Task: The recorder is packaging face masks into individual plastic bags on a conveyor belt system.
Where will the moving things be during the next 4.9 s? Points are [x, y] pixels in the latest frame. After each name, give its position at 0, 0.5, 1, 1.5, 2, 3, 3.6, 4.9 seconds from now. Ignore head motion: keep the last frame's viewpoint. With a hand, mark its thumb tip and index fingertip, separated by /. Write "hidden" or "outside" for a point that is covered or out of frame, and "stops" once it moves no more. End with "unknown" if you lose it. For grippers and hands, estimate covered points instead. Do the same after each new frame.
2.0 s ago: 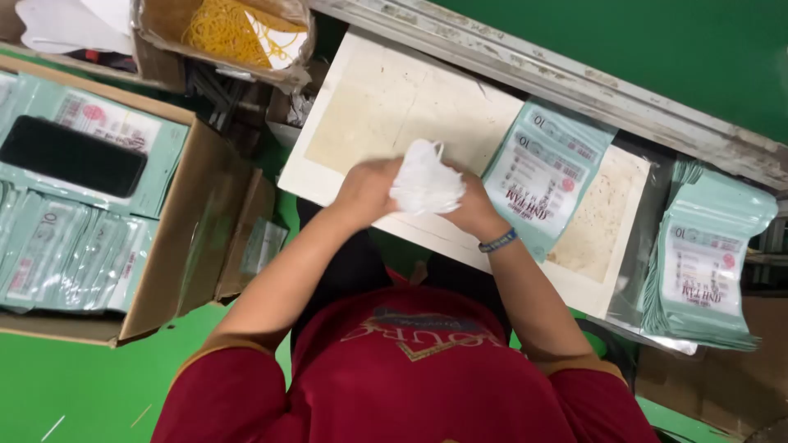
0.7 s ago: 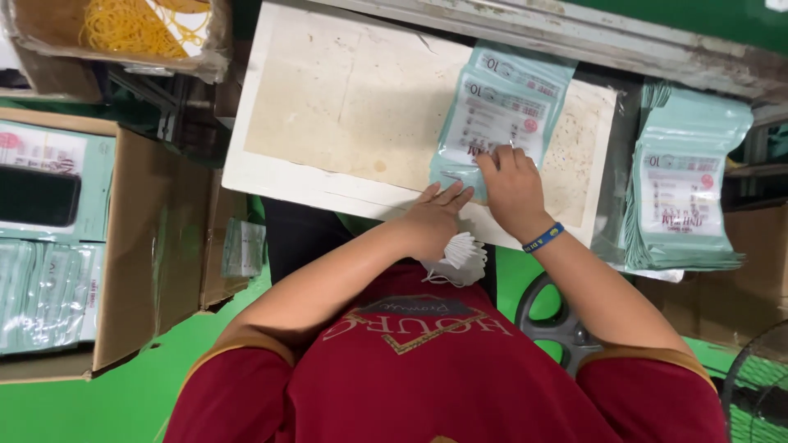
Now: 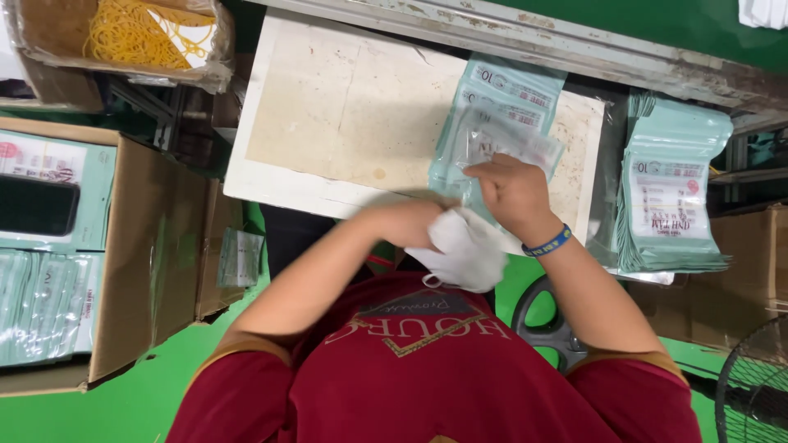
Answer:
stack of white face masks: [462, 250] [414, 192] [404, 189] [419, 207] [441, 235] hidden outside outside
teal printed plastic bag: [507, 158] [489, 176] [474, 172] [447, 249] [442, 236] outside stops
left hand: [440, 254]/[457, 220] [426, 192]/[425, 177] [416, 199]/[419, 176] [442, 270]/[448, 261] [436, 237]/[436, 226] [292, 52]/[285, 26] [420, 207]/[407, 158] unknown
right hand: [483, 174]/[469, 171] [428, 204]/[436, 160] [423, 213]/[433, 169] [441, 261]/[451, 195] [453, 232]/[457, 225] [547, 186]/[547, 174] [490, 198]/[511, 175] [516, 187]/[563, 165]

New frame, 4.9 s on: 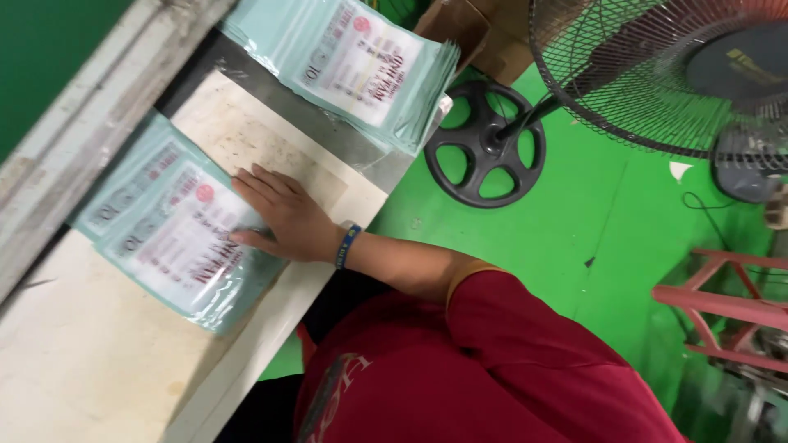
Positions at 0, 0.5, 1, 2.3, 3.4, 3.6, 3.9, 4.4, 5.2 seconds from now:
stack of white face masks: hidden hidden hidden outside [91, 434] [195, 429] outside [254, 377] [368, 338]
teal printed plastic bag: [191, 244] [191, 244] [191, 244] [191, 244] [191, 244] [191, 244] [191, 244] [191, 244] [253, 233]
right hand: [236, 239]/[237, 180] [242, 232]/[247, 174] [244, 239]/[243, 185] [104, 12]/outside [226, 332]/[165, 316] [266, 362]/[203, 345] [252, 377]/[194, 374] [281, 341]/[246, 339] [319, 273]/[313, 267]

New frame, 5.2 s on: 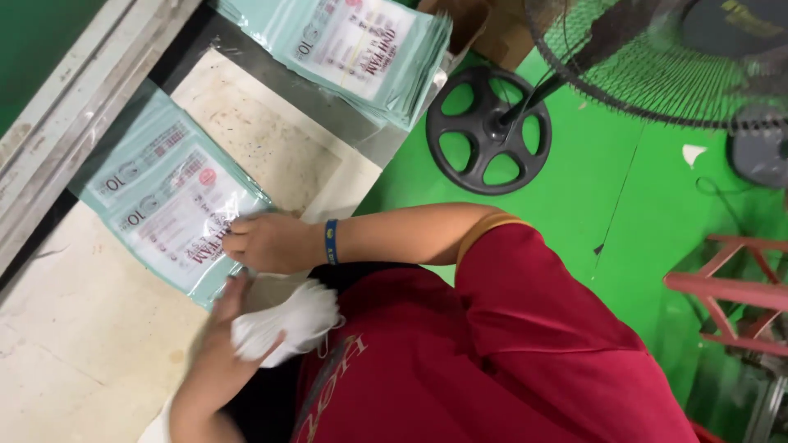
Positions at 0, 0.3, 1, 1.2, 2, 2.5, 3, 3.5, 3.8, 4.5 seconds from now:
stack of white face masks: [286, 325] [305, 318] [307, 311] [249, 346] [221, 299] [263, 341] [202, 392] outside outside outside
teal printed plastic bag: [191, 225] [197, 227] [208, 222] [207, 224] [219, 311] [242, 348] [214, 374] outside outside outside
left hand: [278, 338]/[242, 278] [288, 333]/[289, 313] [284, 325]/[279, 292] [243, 354]/[251, 339] [246, 381]/[223, 358] [201, 379]/[162, 376] [210, 384]/[192, 377] [199, 382]/[190, 394] [196, 386]/[181, 388] [207, 375]/[197, 379]
right hand: [249, 263]/[245, 258] [246, 274]/[248, 263] [212, 292]/[210, 286] [211, 290]/[214, 288] [233, 403]/[167, 389] [221, 359]/[212, 349] [223, 364]/[214, 359] [269, 280]/[245, 285] [258, 275]/[254, 276] [256, 302]/[237, 300]

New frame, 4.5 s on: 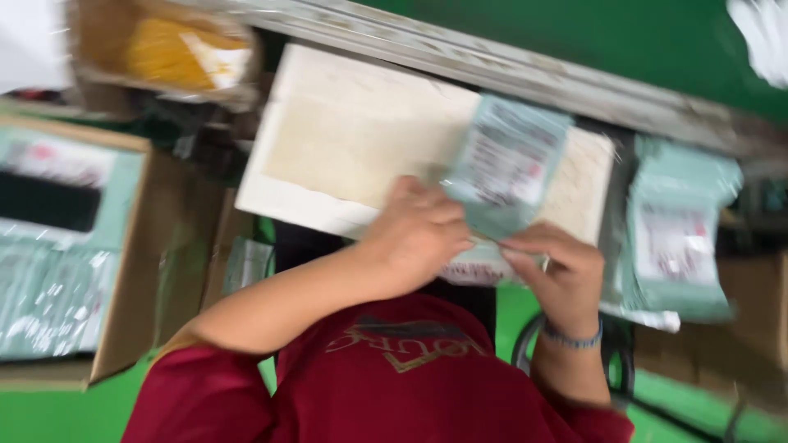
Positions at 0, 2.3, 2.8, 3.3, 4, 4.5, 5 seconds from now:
stack of white face masks: [478, 266] outside stops
teal printed plastic bag: [478, 262] outside stops
stack of white face masks: [761, 37] hidden hidden hidden outside outside outside
left hand: [463, 248]/[455, 241] [339, 211]/[337, 192] [338, 208]/[335, 189] [349, 213]/[348, 193] [347, 191]/[344, 171] [424, 16]/[380, 13] [503, 11]/outside

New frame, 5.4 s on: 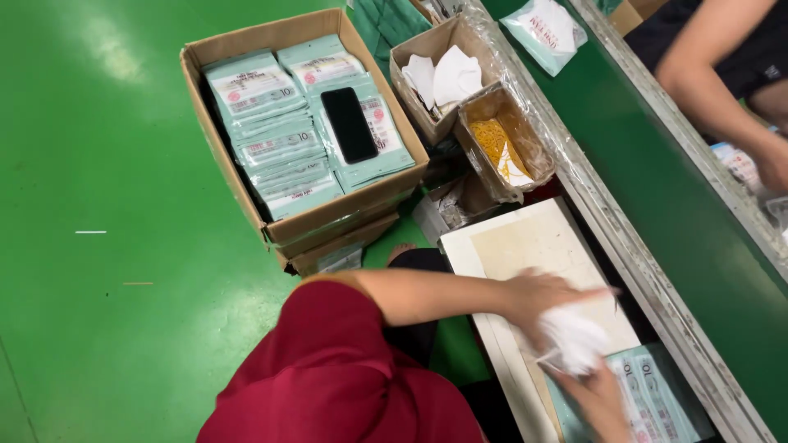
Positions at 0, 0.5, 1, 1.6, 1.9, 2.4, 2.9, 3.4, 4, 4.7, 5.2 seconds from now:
stack of white face masks: [573, 338] [548, 319] [577, 322] [561, 320] [550, 332] [554, 321] [543, 348] [589, 358] [560, 393] [553, 442] [599, 352]
teal printed plastic bag: [609, 406] [609, 406] [609, 406] [609, 406] [609, 406] [609, 406] [609, 406] [609, 406] [668, 413] [682, 412] [691, 414]
left hand: [554, 359]/[616, 291] [523, 335]/[548, 300] [551, 340]/[593, 291] [553, 335]/[592, 285] [555, 321]/[571, 305] [542, 337]/[573, 300] [551, 335]/[576, 320] [565, 356]/[597, 313] [551, 379]/[587, 380] [544, 416]/[564, 416] [610, 365]/[613, 353]
right hand: [561, 374]/[572, 342] [532, 342]/[550, 327] [565, 340]/[593, 321] [544, 338]/[569, 322] [569, 353]/[587, 324] [532, 336]/[556, 318] [559, 345]/[576, 327] [565, 350]/[578, 333] [622, 434]/[625, 433] [652, 417]/[651, 396] [617, 383]/[658, 369]

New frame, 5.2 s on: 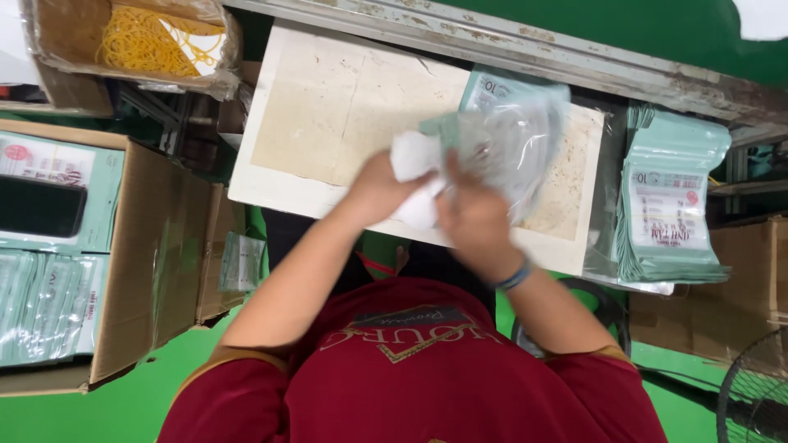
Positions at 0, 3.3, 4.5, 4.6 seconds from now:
stack of white face masks: [419, 178] hidden outside outside
teal printed plastic bag: [502, 154] outside stops
stack of white face masks: [763, 18] [763, 18] outside outside
left hand: [432, 181]/[428, 164] [363, 160]/[368, 154] outside outside

